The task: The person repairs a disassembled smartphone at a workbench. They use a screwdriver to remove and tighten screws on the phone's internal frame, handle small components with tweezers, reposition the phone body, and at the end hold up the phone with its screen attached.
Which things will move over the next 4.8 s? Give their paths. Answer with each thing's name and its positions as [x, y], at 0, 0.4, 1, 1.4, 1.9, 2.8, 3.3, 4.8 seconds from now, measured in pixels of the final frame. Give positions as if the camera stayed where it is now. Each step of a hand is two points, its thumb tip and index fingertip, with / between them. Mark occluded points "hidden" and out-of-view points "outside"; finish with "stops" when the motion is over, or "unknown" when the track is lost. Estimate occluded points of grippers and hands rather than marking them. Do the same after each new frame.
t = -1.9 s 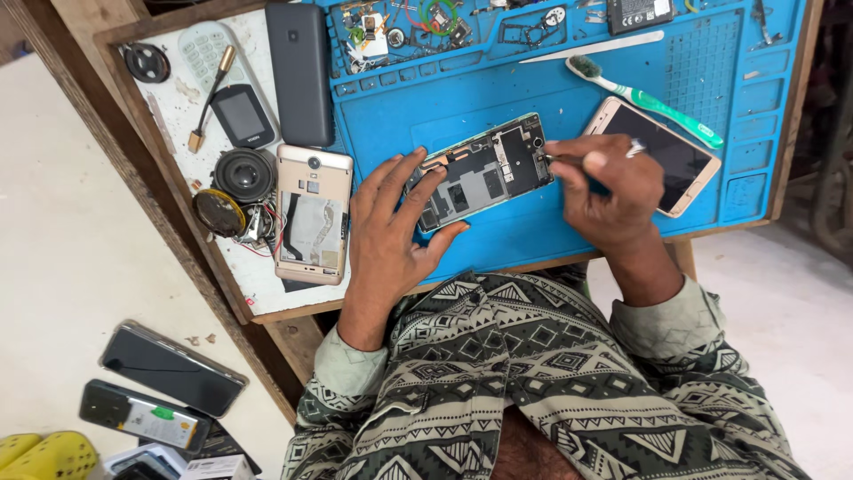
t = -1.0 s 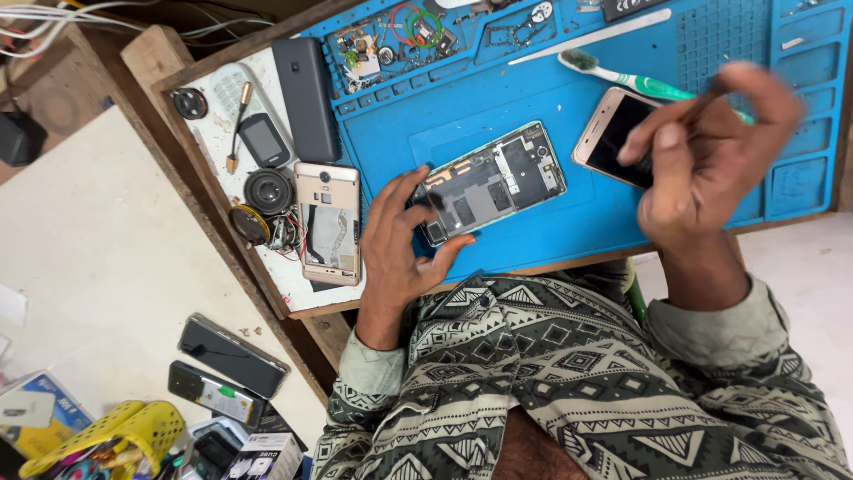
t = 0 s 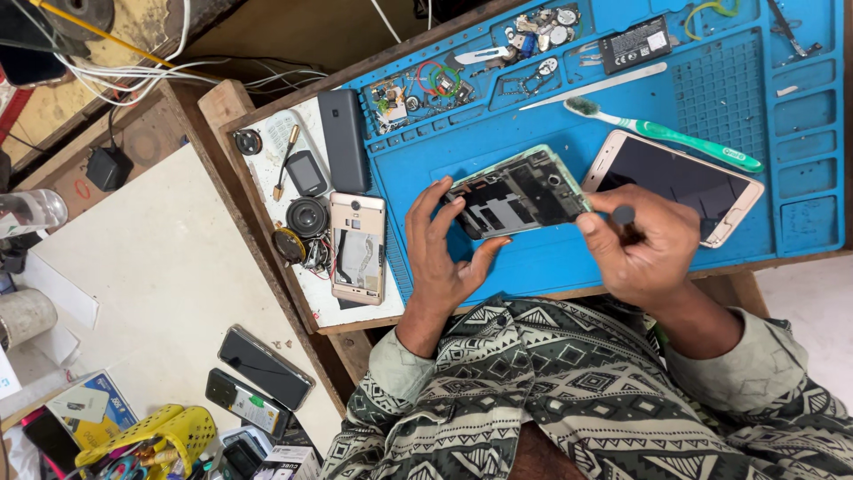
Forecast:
opened smartphone with pale green frame: [517, 195] [520, 186] [509, 241] [507, 239] [490, 237] [405, 217] [351, 253] [343, 250]
copper-coloured precision screwdriver: [624, 223] [644, 176] [610, 191] [613, 207] [595, 194] [507, 184] [474, 171] [500, 149]
green and white toothbrush: [664, 133] [664, 133] [664, 133] [664, 133] [664, 133] [664, 133] [664, 133] [613, 121]
left hand: [510, 240]/[459, 198] [501, 236]/[450, 175] [485, 237]/[490, 224] [484, 245]/[489, 228] [466, 236]/[468, 221] [388, 233]/[392, 211] [332, 270]/[334, 246] [317, 260]/[327, 239]
right hand: [582, 214]/[591, 202] [606, 171]/[601, 172] [566, 203]/[562, 187] [558, 213]/[562, 196] [556, 206]/[549, 177] [487, 202]/[474, 179] [459, 192]/[438, 177] [560, 153]/[569, 149]

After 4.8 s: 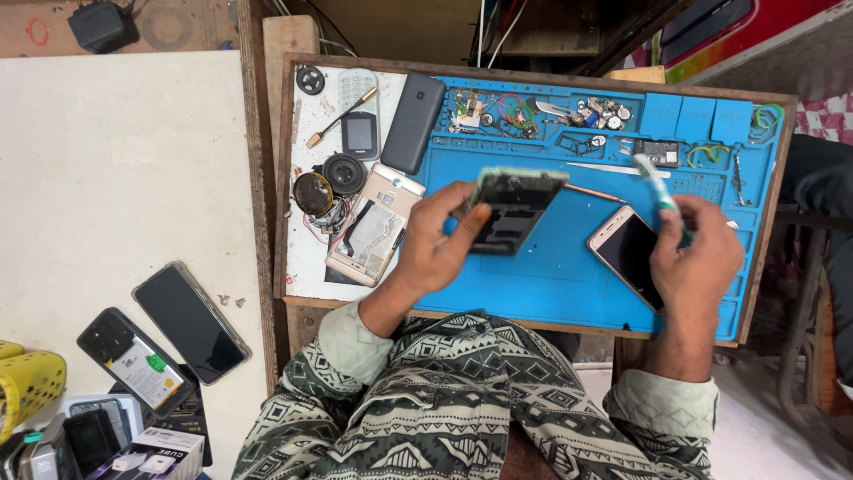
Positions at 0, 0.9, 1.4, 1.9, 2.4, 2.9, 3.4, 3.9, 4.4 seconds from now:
opened smartphone with pale green frame: [512, 209] [503, 255] [494, 263] [495, 260] [492, 261] [492, 258] [507, 219] stops
green and white toothbrush: [665, 201] [594, 252] [585, 238] [572, 257] [565, 258] [597, 194] [607, 207] [611, 210] [615, 212]
left hand: [486, 209]/[492, 195] [505, 287]/[531, 216] [494, 291]/[523, 227] [494, 292]/[525, 225] [492, 298]/[525, 229] [496, 293]/[527, 225] [534, 267]/[507, 192] [520, 201]/[515, 172] [517, 208]/[513, 169]
right hand: [666, 204]/[674, 204] [540, 250]/[560, 237] [527, 247]/[557, 235] [522, 268]/[548, 249] [519, 274]/[541, 254] [566, 196]/[584, 198] [589, 200]/[598, 199] [580, 201]/[594, 200] [565, 190]/[588, 192]

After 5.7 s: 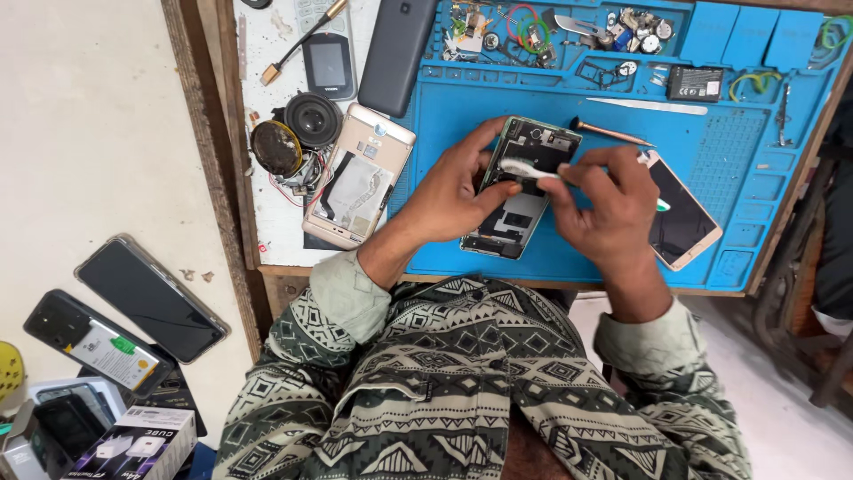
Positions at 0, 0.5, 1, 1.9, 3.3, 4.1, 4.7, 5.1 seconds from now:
opened smartphone with pale green frame: [520, 188] [518, 160] [467, 144] [509, 163] [526, 182] [515, 171] [520, 171] [537, 164]
copper-coloured precision screwdriver: [617, 135] [617, 135] [617, 135] [617, 135] [665, 158] [597, 145] [551, 154] [567, 151]
green and white toothbrush: [586, 185] [584, 190] [554, 239] [718, 132] [708, 149] stops
left hand: [519, 188]/[520, 116] [505, 144]/[517, 109] [401, 105]/[488, 92] [516, 187]/[454, 89] [508, 225]/[495, 144] [527, 212]/[536, 151] [539, 217]/[546, 157] [556, 176]/[561, 142]
right hand: [548, 183]/[574, 178] [553, 183]/[583, 179] [490, 233]/[534, 193] [703, 153]/[708, 128] [660, 156]/[681, 148] [597, 146]/[651, 135] [558, 164]/[592, 161] [565, 165]/[589, 146]

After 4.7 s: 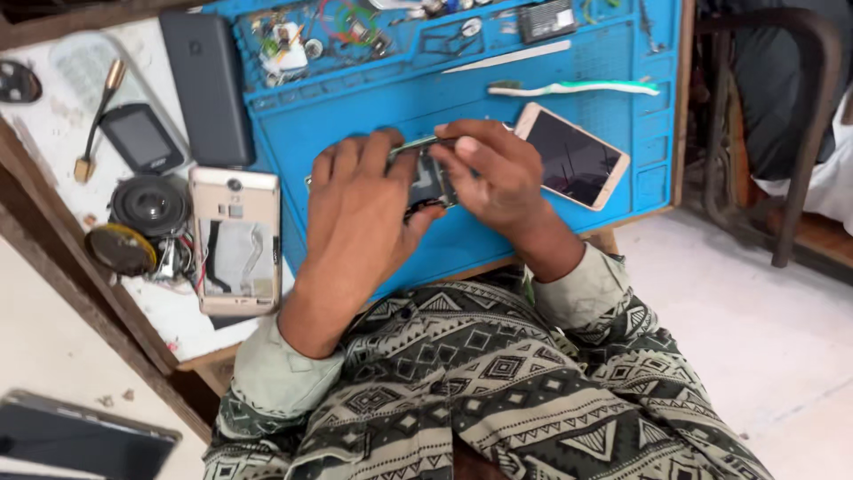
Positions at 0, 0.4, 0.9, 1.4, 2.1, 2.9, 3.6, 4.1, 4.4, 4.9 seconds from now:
opened smartphone with pale green frame: [393, 177] [406, 166] [403, 163] [403, 178] [401, 177] [392, 175] [394, 174] [393, 169] [397, 163] [399, 158]
copper-coloured precision screwdriver: [424, 144] [434, 137] [429, 132] [437, 128] [437, 128] [465, 111] [455, 113] [462, 99] [460, 95] [469, 89]
left hand: [434, 218]/[414, 154] [433, 170]/[421, 134] [423, 162]/[416, 130] [423, 159]/[414, 134] [420, 162]/[418, 134] [435, 151]/[432, 130] [433, 154]/[428, 130] [444, 141]/[436, 116] [443, 138]/[438, 113] [445, 133]/[437, 116]
right hand: [432, 154]/[459, 144] [440, 153]/[446, 132] [431, 154]/[444, 134] [429, 147]/[448, 131] [428, 156]/[449, 136] [450, 122]/[486, 96] [451, 122]/[475, 89] [448, 125]/[483, 86] [449, 120]/[479, 79] [452, 106]/[482, 61]

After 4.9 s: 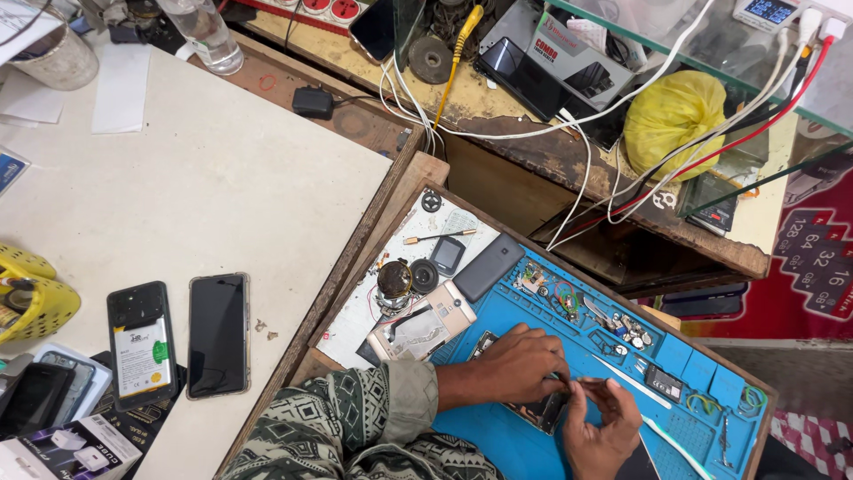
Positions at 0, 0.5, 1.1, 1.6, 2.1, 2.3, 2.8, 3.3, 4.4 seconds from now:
copper-coloured precision screwdriver: [586, 385] [583, 385] [583, 385] [588, 386] [592, 390] [594, 392] [601, 394] [604, 396] [607, 402]
right hand: [575, 383]/[614, 376] [569, 389]/[611, 383] [567, 391]/[610, 384] [572, 391]/[615, 381] [578, 393]/[624, 391] [578, 394]/[624, 392] [584, 395]/[635, 398] [584, 397]/[637, 399] [587, 400]/[641, 407]

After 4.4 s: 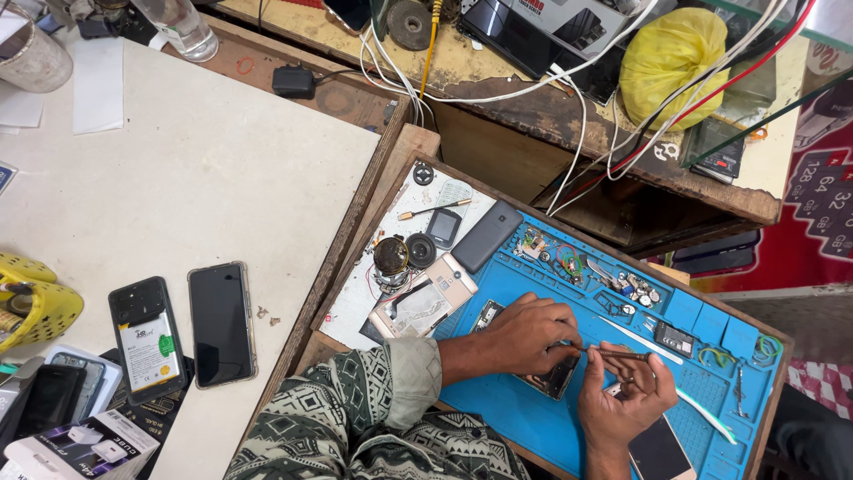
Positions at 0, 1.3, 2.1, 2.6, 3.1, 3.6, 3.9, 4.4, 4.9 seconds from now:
copper-coloured precision screwdriver: [614, 353] [618, 353] [669, 371] [689, 381] [686, 380] [632, 359] [622, 357] [615, 354] [602, 349]
left hand: [572, 360]/[576, 350] [572, 361]/[574, 351] [557, 332]/[561, 326] [561, 312]/[563, 304] [554, 303]/[550, 295] [555, 308]/[557, 297] [558, 305]/[566, 294] [560, 373]/[574, 345] [563, 364]/[577, 338]
right hand: [595, 354]/[649, 355] [595, 353]/[651, 354] [633, 373]/[705, 383] [665, 382]/[743, 403] [659, 384]/[737, 399] [608, 358]/[662, 363] [600, 357]/[648, 358] [595, 357]/[641, 354] [596, 349]/[624, 345]

